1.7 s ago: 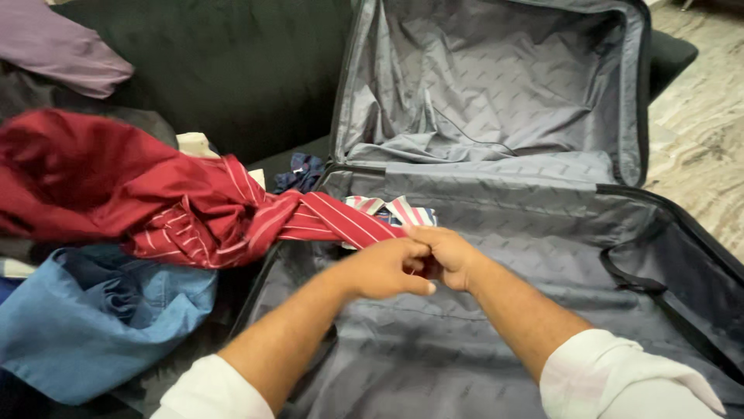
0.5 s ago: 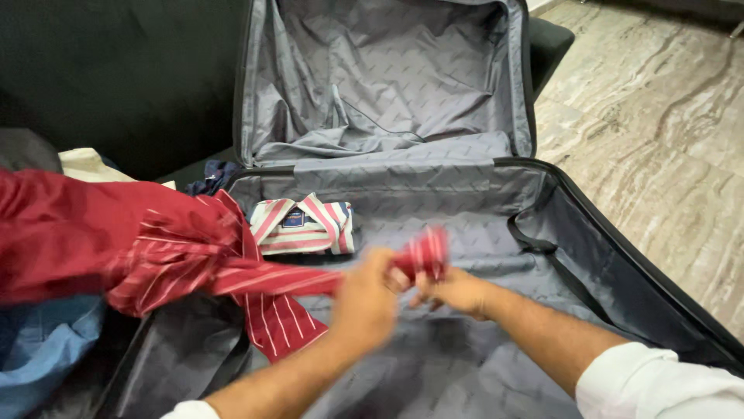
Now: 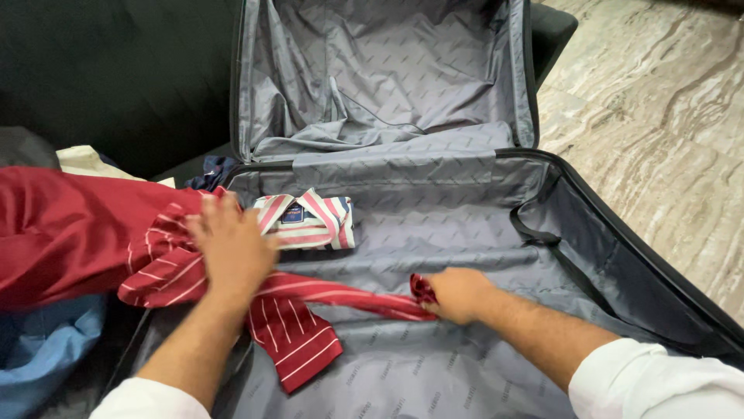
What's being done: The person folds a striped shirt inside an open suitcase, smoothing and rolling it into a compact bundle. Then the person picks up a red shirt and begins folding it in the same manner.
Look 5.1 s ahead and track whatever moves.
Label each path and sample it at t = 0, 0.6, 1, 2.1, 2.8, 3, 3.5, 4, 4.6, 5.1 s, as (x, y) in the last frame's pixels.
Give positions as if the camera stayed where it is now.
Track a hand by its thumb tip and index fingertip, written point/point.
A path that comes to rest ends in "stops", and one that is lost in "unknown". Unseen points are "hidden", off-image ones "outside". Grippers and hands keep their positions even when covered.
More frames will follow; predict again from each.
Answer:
red shirt with white stripes: (157, 250) (183, 251) (227, 261) (387, 300) (381, 327) (381, 314) (372, 294) (384, 298) (385, 260) (401, 269)
left hand: (274, 242)/(252, 215) (293, 228)/(281, 239) (426, 318)/(408, 303) (423, 346)/(424, 352) (357, 257)/(348, 259) (319, 224)/(331, 231) (280, 207)/(300, 210) (308, 253)/(303, 231) (251, 196)/(273, 205) (232, 230)/(231, 211)
right hand: (423, 305)/(436, 295) (416, 306)/(417, 241) (416, 315)/(400, 287) (506, 235)/(504, 200) (421, 256)/(407, 233) (463, 225)/(448, 218) (498, 212)/(487, 187) (497, 201)/(485, 205) (510, 173)/(509, 165) (566, 183)/(569, 162)

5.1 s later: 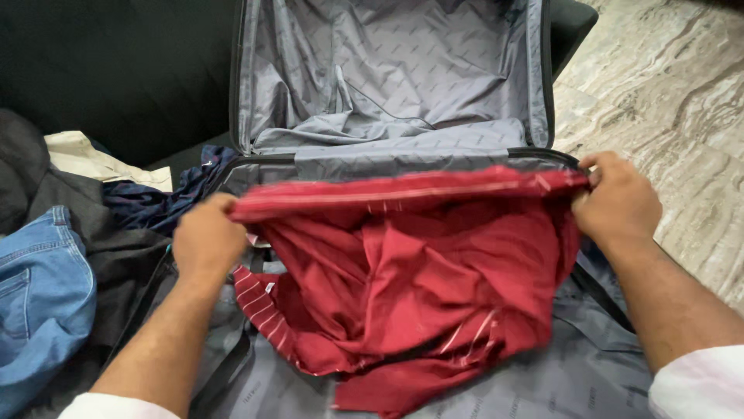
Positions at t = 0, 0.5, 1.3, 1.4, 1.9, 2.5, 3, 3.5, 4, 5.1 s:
red shirt with white stripes: (407, 274) (408, 296) (403, 248) (404, 251) (408, 252) (409, 248) (404, 242) (398, 238) (402, 240) (407, 242)
left hand: (233, 228)/(232, 208) (281, 263)/(292, 259) (307, 251)/(300, 229) (311, 280)/(298, 265) (311, 350)/(308, 324) (288, 225)/(304, 229) (265, 223)/(238, 211) (362, 294)/(361, 265) (361, 287)/(347, 284) (362, 334)/(357, 287)
right hand: (579, 190)/(584, 169) (521, 281)/(516, 269) (506, 226)/(536, 193) (503, 235)/(530, 239) (502, 274)/(504, 263) (525, 191)/(513, 196) (507, 211)/(522, 182) (454, 289)/(444, 240) (462, 290)/(446, 274) (457, 349)/(443, 330)

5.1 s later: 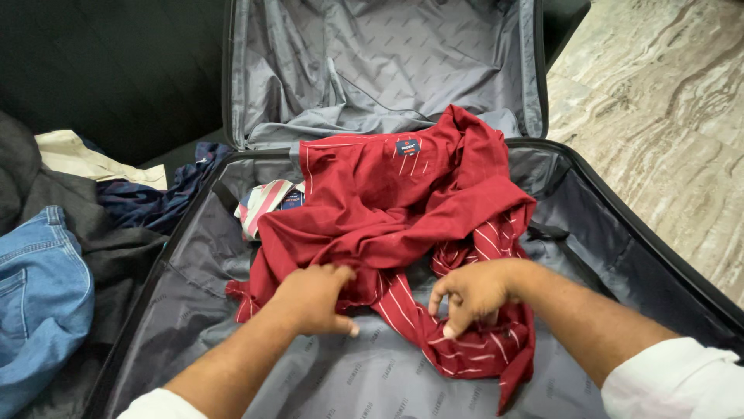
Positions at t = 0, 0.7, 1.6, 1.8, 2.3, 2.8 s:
red shirt with white stripes: (401, 233) (414, 225) (416, 230) (417, 224) (404, 225) (395, 223)
left hand: (357, 326)/(352, 280) (353, 246)/(363, 221) (293, 272)/(293, 270) (231, 217)/(233, 207) (227, 227)/(208, 195) (326, 256)/(312, 240)
right hand: (452, 338)/(438, 320) (397, 306)/(381, 295) (539, 198)/(536, 196) (579, 205)/(598, 203) (458, 237)/(465, 223) (509, 257)/(537, 231)

